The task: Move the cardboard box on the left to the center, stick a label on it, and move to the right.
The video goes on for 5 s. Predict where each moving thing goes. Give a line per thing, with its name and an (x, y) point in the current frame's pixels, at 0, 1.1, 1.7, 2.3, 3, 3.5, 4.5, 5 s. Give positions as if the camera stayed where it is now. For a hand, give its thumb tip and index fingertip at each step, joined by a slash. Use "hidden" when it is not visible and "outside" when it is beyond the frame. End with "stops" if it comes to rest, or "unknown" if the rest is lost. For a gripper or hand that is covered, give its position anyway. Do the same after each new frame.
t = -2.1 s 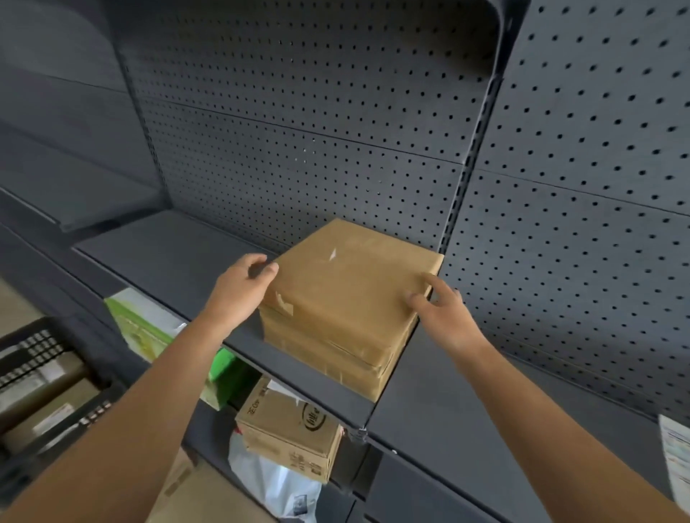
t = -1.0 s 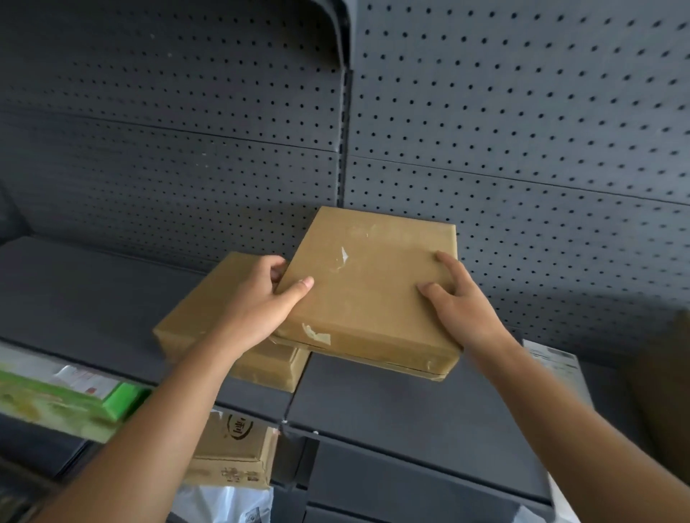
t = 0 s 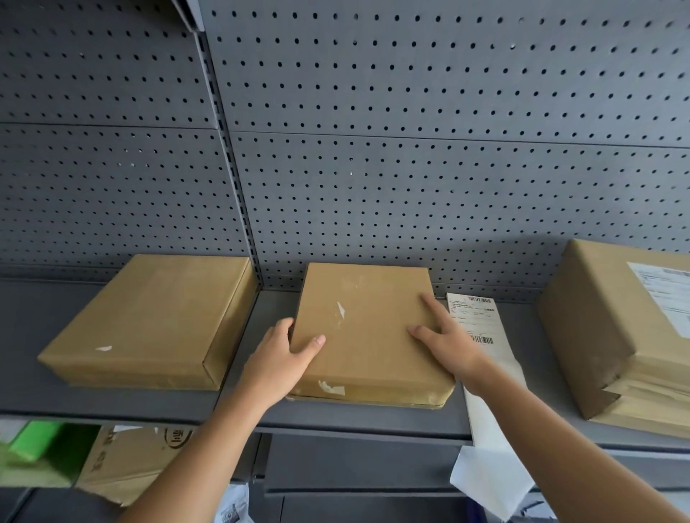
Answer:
strip of shipping labels on backing paper: (491, 399) (499, 398) (534, 400) (550, 430) (541, 424) (542, 422) (547, 421) (554, 428)
white shipping label: hidden hidden hidden hidden (563, 430) (560, 431) (600, 378) (596, 387)
left hand: (324, 331)/(292, 313) (447, 333)/(438, 305) (522, 371)/(522, 402) (543, 423)/(553, 441) (527, 393)/(526, 382) (532, 396)/(537, 391) (525, 423)/(506, 437) (541, 377)/(532, 407)
right hand: (409, 326)/(421, 294) (506, 365)/(503, 355) (547, 391)/(545, 367) (591, 427)/(573, 411) (550, 394)/(545, 390) (556, 386)/(546, 386) (650, 344)/(637, 350) (612, 360)/(602, 362)

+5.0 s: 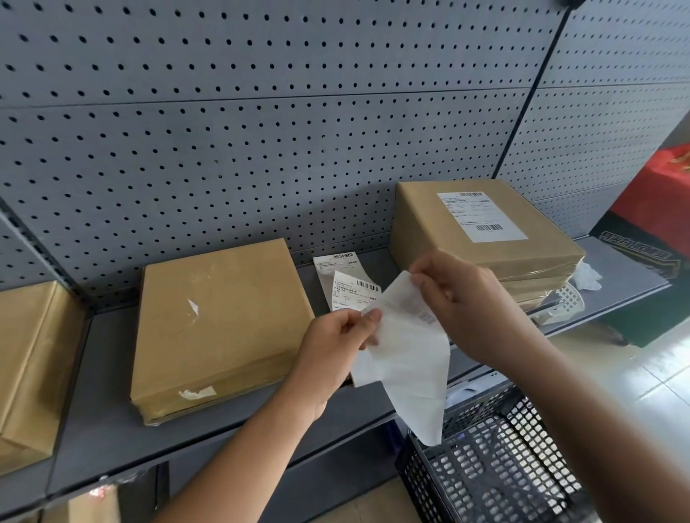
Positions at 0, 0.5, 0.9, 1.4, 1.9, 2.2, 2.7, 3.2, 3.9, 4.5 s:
strip of shipping labels on backing paper: (394, 347) (387, 347) (385, 341) (371, 321) stops
white shipping label: (412, 302) (427, 276) (449, 220) (389, 239) (288, 267) (248, 273) (215, 276) (223, 293) (225, 298) (226, 301)
left hand: (378, 308)/(379, 336) (377, 332)/(372, 353) (374, 343)/(364, 367) (340, 282)/(354, 302) (267, 262)/(284, 253) (224, 264)/(237, 259) (180, 269)/(195, 275) (190, 284)/(191, 295) (192, 294)/(186, 305) (195, 282)/(193, 274)
right hand: (418, 276)/(412, 280) (470, 219)/(462, 224) (518, 163)/(507, 164) (412, 221)/(403, 221) (287, 313)/(282, 299) (286, 250)/(282, 243) (245, 251)/(248, 268) (248, 271)/(252, 284) (250, 281)/(258, 288) (249, 274)/(247, 267)

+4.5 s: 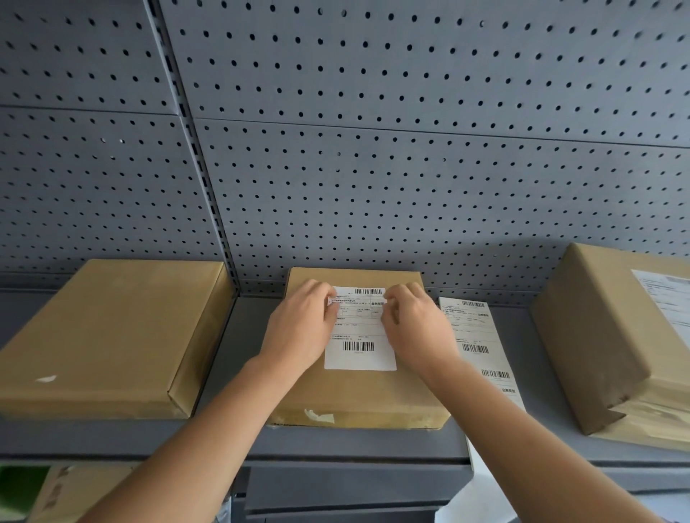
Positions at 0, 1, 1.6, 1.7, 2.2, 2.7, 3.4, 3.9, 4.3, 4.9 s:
flat cardboard box with torn tape patch: (358, 347) (358, 347) (358, 347) (358, 347) (358, 347) (358, 347) (373, 351) (684, 276) outside outside
white shipping label: (360, 328) (359, 328) (359, 330) (359, 330) (359, 330) (359, 330) (375, 328) (592, 230) outside outside
left hand: (337, 301)/(335, 291) (335, 313)/(332, 281) (340, 342)/(340, 305) (334, 340)/(332, 305) (349, 390)/(353, 336) (301, 364)/(273, 320) (322, 363)/(312, 345) (519, 274)/(498, 252) outside/(659, 275) outside/(657, 278)
right hand: (387, 307)/(385, 297) (386, 316)/(386, 290) (386, 343)/(380, 314) (391, 341)/(388, 312) (373, 393)/(366, 356) (418, 378)/(434, 333) (432, 369)/(440, 356) outside outside outside

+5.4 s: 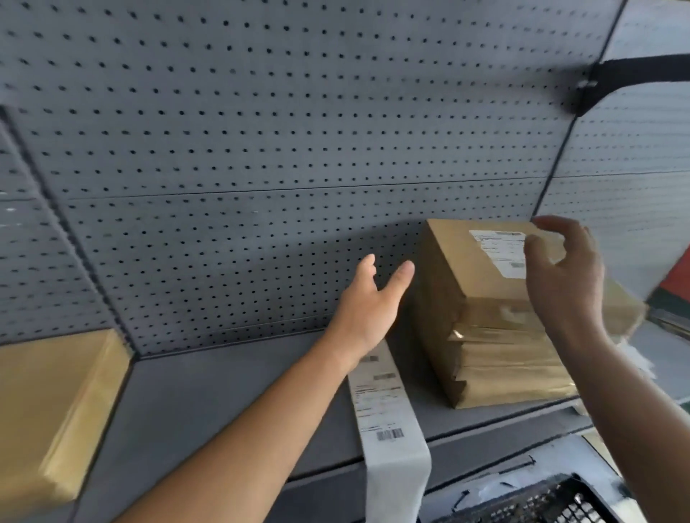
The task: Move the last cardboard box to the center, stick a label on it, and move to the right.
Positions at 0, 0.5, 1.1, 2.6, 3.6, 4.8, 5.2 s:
flat cardboard box with small white fleck: (49, 415) (49, 415) outside (221, 375) (237, 390) stops
white shipping label: (383, 415) (383, 415) (383, 415) (383, 415) (383, 415) (380, 405) (384, 391)
left hand: (400, 257)/(363, 247) (59, 281)/(58, 269) outside (172, 384)/(164, 374) (223, 385)/(202, 348) (379, 442)/(371, 443) (386, 408)/(386, 411)
right hand: (526, 236)/(526, 218) (288, 246)/(287, 229) (73, 378)/(119, 349) (287, 362)/(291, 348) (380, 386)/(384, 365) (400, 431)/(395, 424) (409, 415)/(402, 405)

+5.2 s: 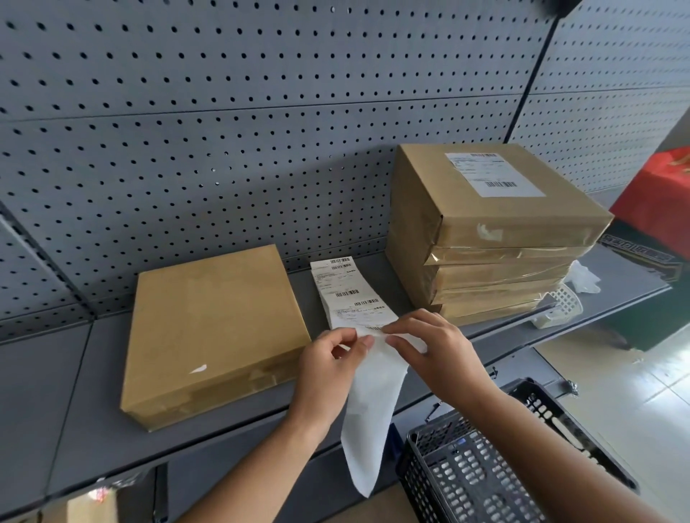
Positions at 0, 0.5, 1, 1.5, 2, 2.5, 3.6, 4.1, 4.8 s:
strip of shipping labels on backing paper: (369, 350) (371, 349) (373, 349) (374, 350) (375, 349) (373, 341) (372, 331) stops
white shipping label: (364, 320) (357, 306) (345, 305) (345, 303) (353, 302) (383, 243) (309, 188) (219, 276) (210, 290)
left hand: (368, 334)/(368, 337) (362, 318)/(373, 322) (356, 317)/(368, 324) (355, 320)/(366, 315) (353, 326)/(362, 324) (347, 346)/(353, 351) (281, 257)/(310, 269) (206, 271)/(217, 261) (176, 291)/(188, 299)
right hand: (390, 339)/(383, 331) (376, 318)/(372, 313) (369, 313)/(370, 314) (366, 305)/(365, 307) (375, 284)/(372, 286) (405, 197)/(402, 203) (329, 225)/(326, 230) (248, 276)/(239, 264) (246, 266)/(245, 280)

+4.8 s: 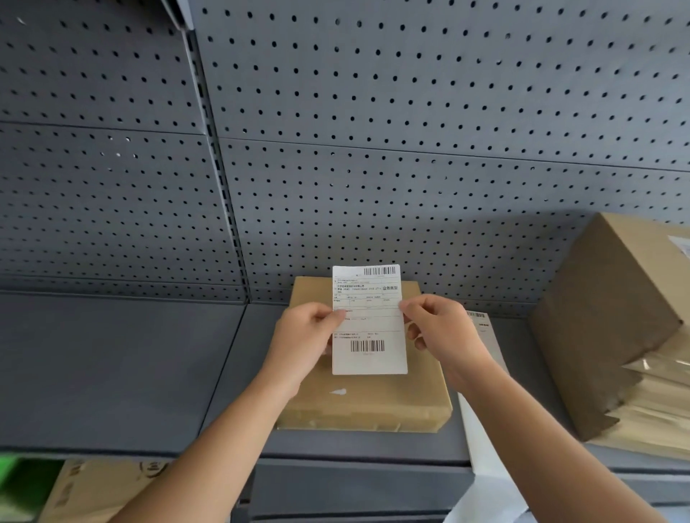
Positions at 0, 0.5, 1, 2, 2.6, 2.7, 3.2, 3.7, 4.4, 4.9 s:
flat cardboard box with small white fleck: (361, 354) (361, 354) (361, 354) (361, 354) (361, 354) (361, 354) (361, 354) (361, 354) (378, 336) (599, 204)
white shipping label: (368, 319) (362, 329) (362, 332) (360, 335) (359, 335) (359, 335) (359, 335) (359, 335) (380, 314) (593, 165)
left hand: (339, 310)/(346, 321) (342, 318)/(328, 333) (341, 325)/(323, 339) (345, 318)/(343, 290) (348, 345)/(349, 310) (344, 345)/(344, 311) (352, 385)/(355, 339) (308, 374)/(294, 332) (320, 353)/(318, 335) (501, 224)/(468, 202)
right hand: (404, 305)/(399, 318) (390, 315)/(391, 323) (390, 323)/(393, 330) (375, 322)/(374, 300) (359, 347)/(359, 319) (371, 350)/(369, 320) (359, 388)/(356, 348) (419, 387)/(424, 349) (452, 359)/(450, 341) outside

